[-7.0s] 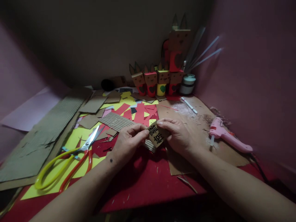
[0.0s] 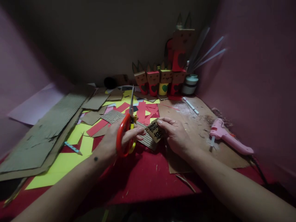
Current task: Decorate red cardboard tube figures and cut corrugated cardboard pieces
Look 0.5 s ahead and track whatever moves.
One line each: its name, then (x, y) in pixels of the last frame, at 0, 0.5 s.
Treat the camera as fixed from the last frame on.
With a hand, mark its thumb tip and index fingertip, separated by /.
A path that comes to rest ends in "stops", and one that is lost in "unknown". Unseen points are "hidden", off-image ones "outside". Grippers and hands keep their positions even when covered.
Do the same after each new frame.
scissors with red and yellow handles: (129, 120) (137, 121)
left hand: (145, 128)/(139, 128) (151, 131)/(145, 128)
right hand: (156, 122)/(155, 125) (149, 128)/(150, 130)

